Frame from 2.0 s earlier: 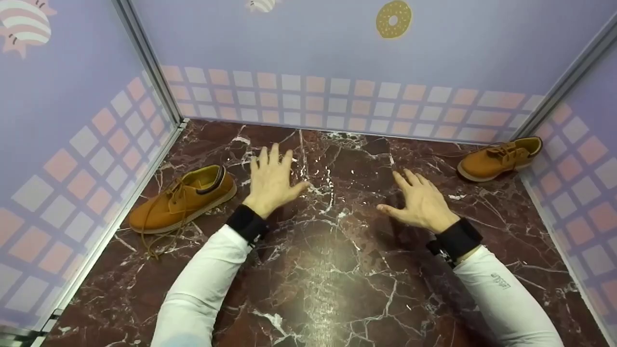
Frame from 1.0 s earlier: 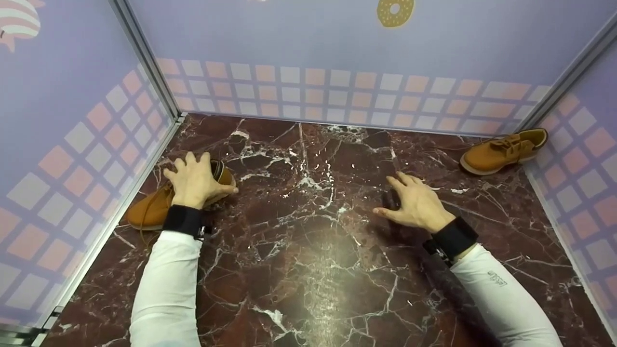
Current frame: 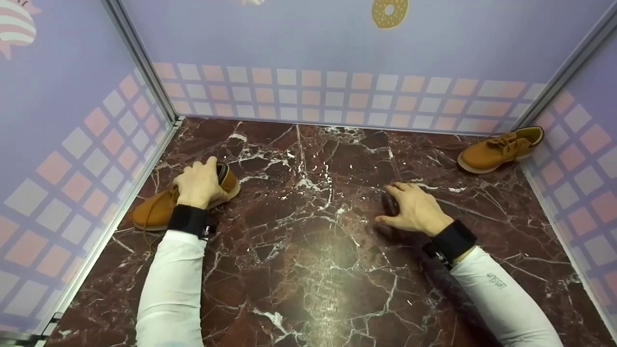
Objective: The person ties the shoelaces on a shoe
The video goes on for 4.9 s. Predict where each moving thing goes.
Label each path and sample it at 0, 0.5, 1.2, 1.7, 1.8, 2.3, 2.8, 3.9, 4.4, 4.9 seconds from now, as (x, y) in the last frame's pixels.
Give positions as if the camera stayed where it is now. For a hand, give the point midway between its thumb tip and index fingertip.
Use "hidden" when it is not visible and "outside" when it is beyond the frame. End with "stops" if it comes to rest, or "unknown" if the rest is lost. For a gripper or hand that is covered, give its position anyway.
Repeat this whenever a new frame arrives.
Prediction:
tan leather shoe: (183, 200) (203, 194) (234, 188) (261, 190) (267, 190) (290, 194) (313, 197) (340, 203) (339, 204) (339, 209)
brown shoelace: (151, 236) (170, 210) (202, 201) hidden hidden hidden (267, 209) (336, 188) (334, 186) (338, 190)
left hand: (219, 177) (239, 174) (269, 177) (295, 185) (301, 186) (323, 195) (342, 205) (330, 196) (333, 205) (317, 195)
right hand: (378, 197) (379, 197) (371, 196) (366, 200) (366, 200) (365, 202) (362, 201) (363, 185) (350, 194) (356, 190)

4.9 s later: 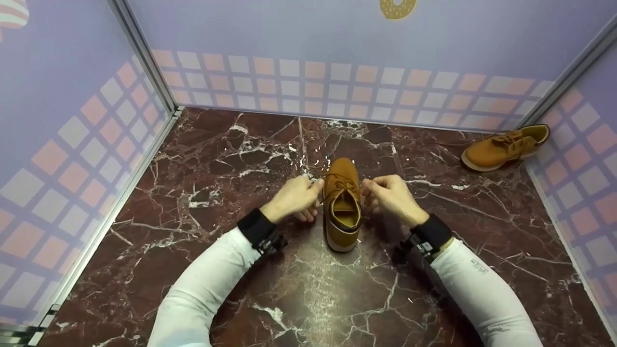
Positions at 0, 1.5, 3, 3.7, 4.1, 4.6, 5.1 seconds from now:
brown shoelace: (341, 186) (352, 182) (361, 162) (354, 162) stops
left hand: (319, 190) (333, 141) (359, 151) (351, 141) stops
right hand: (359, 186) (387, 139) (357, 125) (361, 162) (362, 157) (354, 159) (351, 166)

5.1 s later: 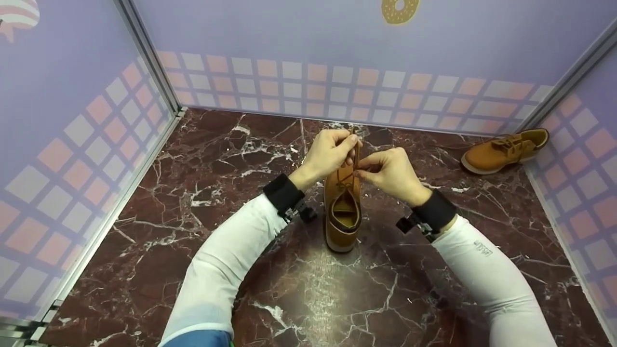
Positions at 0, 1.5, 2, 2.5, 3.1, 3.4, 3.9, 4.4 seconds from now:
brown shoelace: (354, 162) (359, 169) (364, 172) (359, 168) (355, 155) (354, 160) (359, 164) (355, 170)
left hand: (354, 140) (359, 149) (361, 155) (358, 150) (351, 141) (343, 133) (311, 122) (295, 125)
right hand: (352, 167) (346, 179) (355, 185) (355, 164) (383, 125) (402, 113) (419, 111) (426, 115)

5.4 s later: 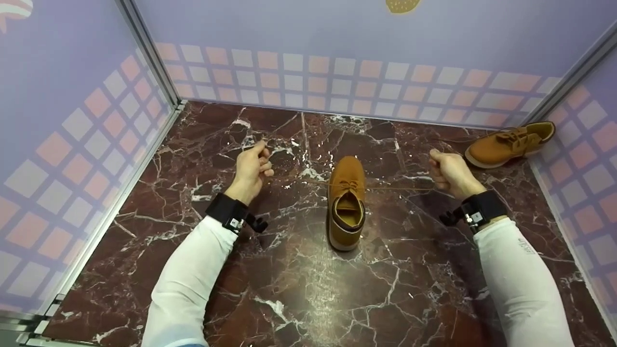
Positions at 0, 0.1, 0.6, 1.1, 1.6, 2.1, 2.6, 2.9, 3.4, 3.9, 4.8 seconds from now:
left hand: (264, 144) (263, 146) (271, 140) (327, 177) (334, 188) (327, 193) (329, 184) (335, 174) (340, 166) stops
right hand: (429, 153) (427, 157) (404, 158) (368, 178) (359, 188) (363, 192) (362, 193) (361, 193) (360, 193) (362, 194) (360, 172)

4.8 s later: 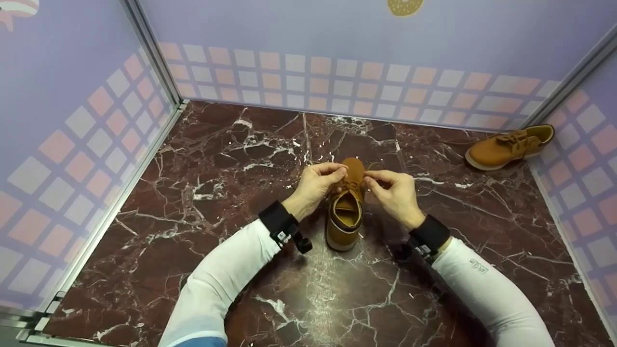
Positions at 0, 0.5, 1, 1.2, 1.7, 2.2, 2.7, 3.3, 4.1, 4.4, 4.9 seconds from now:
brown shoelace: (352, 185) (352, 184) (353, 178) (351, 175) (345, 181) (345, 184) (349, 178) stops
right hand: (361, 172) (357, 165) (354, 146) (345, 139) (318, 141) (317, 153) (339, 157) (342, 169) stops

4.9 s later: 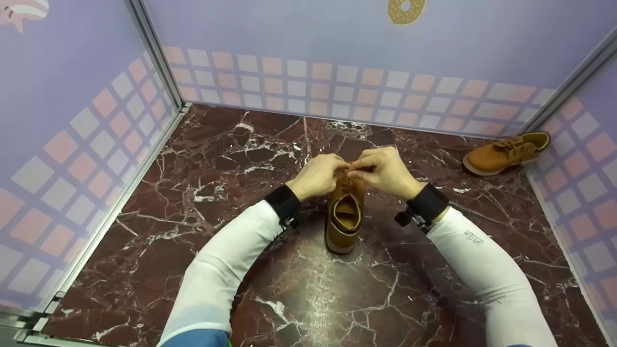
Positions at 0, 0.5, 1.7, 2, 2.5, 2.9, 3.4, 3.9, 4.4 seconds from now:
brown shoelace: (346, 178) (346, 180) (345, 181) (349, 185) (350, 180) (351, 176) (352, 171) (349, 186) (353, 193)
left hand: (341, 169) (337, 176) (333, 174) (346, 187) (368, 186) (382, 184) (394, 189) (388, 213) (350, 186)

